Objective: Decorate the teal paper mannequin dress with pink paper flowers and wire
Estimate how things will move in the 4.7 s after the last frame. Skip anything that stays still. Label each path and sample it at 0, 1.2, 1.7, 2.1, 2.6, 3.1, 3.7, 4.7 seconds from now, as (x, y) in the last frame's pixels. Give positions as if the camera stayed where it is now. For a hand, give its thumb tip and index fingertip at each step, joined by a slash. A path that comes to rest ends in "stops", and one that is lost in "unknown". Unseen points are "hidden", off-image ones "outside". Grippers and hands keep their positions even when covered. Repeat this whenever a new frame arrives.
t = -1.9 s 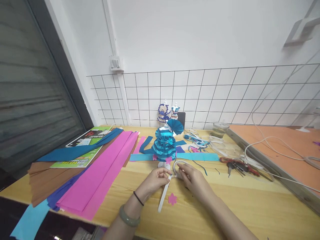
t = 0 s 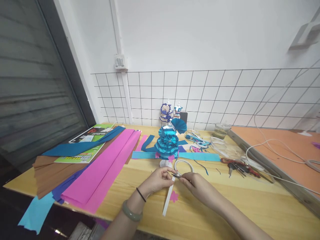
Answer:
white tape strip: (169, 198) (156, 194) hidden hidden hidden hidden hidden hidden
yellow and green thread snips: (180, 177) (202, 184) (208, 185) (222, 191) stops
left hand: (177, 184)/(177, 175) (166, 179)/(169, 167) (163, 177)/(164, 165) (168, 178)/(172, 175) (169, 178)/(174, 176) (172, 175)/(173, 173) (175, 176)/(173, 170) (173, 175)/(171, 165)
right hand: (181, 178)/(182, 188) (203, 186)/(201, 188) (210, 188)/(208, 181) (189, 178)/(183, 174) (175, 176)/(173, 174) (178, 176)/(177, 181) (177, 178)/(176, 181) (179, 180)/(174, 181)

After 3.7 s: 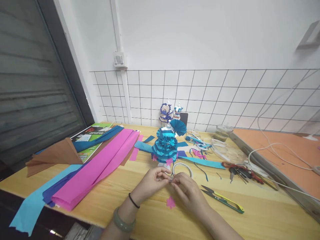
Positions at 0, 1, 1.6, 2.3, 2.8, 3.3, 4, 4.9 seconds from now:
right hand: (175, 184)/(173, 186) (176, 186)/(172, 187) (177, 186)/(170, 183) (175, 183)/(169, 181) (174, 184)/(175, 187) (178, 180)/(177, 183) (176, 182)/(173, 176) (173, 186)/(171, 177)

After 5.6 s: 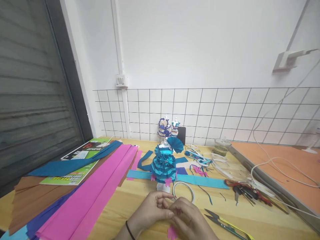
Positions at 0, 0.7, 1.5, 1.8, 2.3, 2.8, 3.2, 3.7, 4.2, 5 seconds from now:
left hand: (176, 219)/(175, 199) (173, 203)/(173, 213) (170, 201)/(168, 202) (170, 200)/(168, 203) (168, 200)/(163, 217) (153, 155)/(153, 154) (156, 149)/(161, 144) (153, 154)/(162, 147) (150, 152)/(158, 146) (146, 155)/(152, 148)
right hand: (173, 215)/(171, 216) (177, 208)/(173, 213) (175, 219)/(174, 225) (178, 228)/(179, 233) (179, 224)/(170, 219) (179, 222)/(171, 219) (179, 221)/(171, 216) (178, 220)/(171, 216) (178, 220)/(171, 217) (181, 157)/(181, 156)

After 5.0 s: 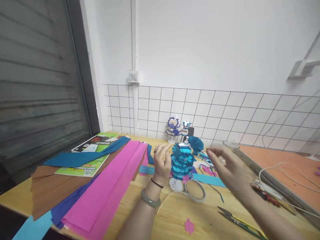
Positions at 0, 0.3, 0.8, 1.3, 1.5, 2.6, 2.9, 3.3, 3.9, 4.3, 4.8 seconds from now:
left hand: (167, 152)/(173, 146) (172, 157)/(179, 146) (176, 159)/(180, 147) (185, 164)/(181, 145) (186, 166)/(180, 145) (187, 164)/(182, 145) (182, 161)/(181, 145) (182, 161)/(181, 145) (169, 151)/(180, 145) (166, 148)/(176, 144) (160, 147)/(169, 143)
right hand: (207, 155)/(205, 155) (188, 133)/(189, 139) (185, 136)/(188, 143) unknown

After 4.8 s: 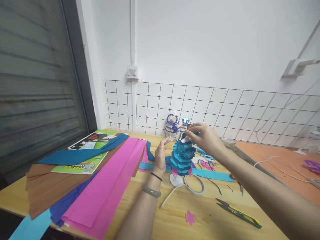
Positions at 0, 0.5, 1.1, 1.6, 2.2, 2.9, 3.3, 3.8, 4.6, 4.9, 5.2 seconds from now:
pink paper flower: (190, 217) (190, 217) (190, 217) (190, 217) (192, 220) (208, 175) (202, 162) (198, 159) (182, 147) stops
left hand: (161, 143)/(170, 139) (160, 143)/(169, 141) (160, 144)/(169, 144) (160, 145)/(169, 144) (161, 145)/(169, 145) (181, 151)/(180, 147) (198, 164)/(195, 169) (192, 159)/(193, 165) (175, 148)/(184, 140) stops
right hand: (188, 131)/(186, 136) (188, 132)/(184, 133) (200, 207)/(198, 208) (197, 214)/(188, 196) (197, 215)/(188, 197) (217, 174)/(218, 163) (213, 164)/(214, 158) (200, 159)/(197, 162) (185, 148)/(184, 148) stops

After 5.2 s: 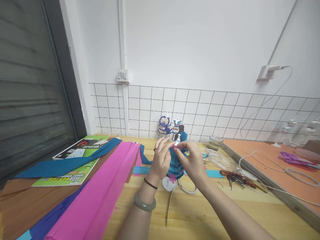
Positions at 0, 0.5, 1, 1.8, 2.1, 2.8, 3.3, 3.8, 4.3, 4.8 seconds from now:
left hand: (168, 151)/(176, 143) (168, 151)/(176, 143) (168, 151)/(176, 143) (166, 149)/(171, 141) (158, 146)/(162, 139) (161, 150)/(162, 152) (182, 209)/(177, 206) (180, 214)/(183, 223) (190, 218)/(194, 224) (173, 189)/(171, 193)
right hand: (177, 148)/(178, 149) (178, 148)/(179, 147) (177, 149)/(178, 145) (212, 183)/(211, 180) (230, 204)/(229, 202) (238, 210)/(235, 206) (210, 194)/(204, 192) (194, 191)/(193, 194) (195, 200)/(187, 200) (194, 207)/(187, 209)

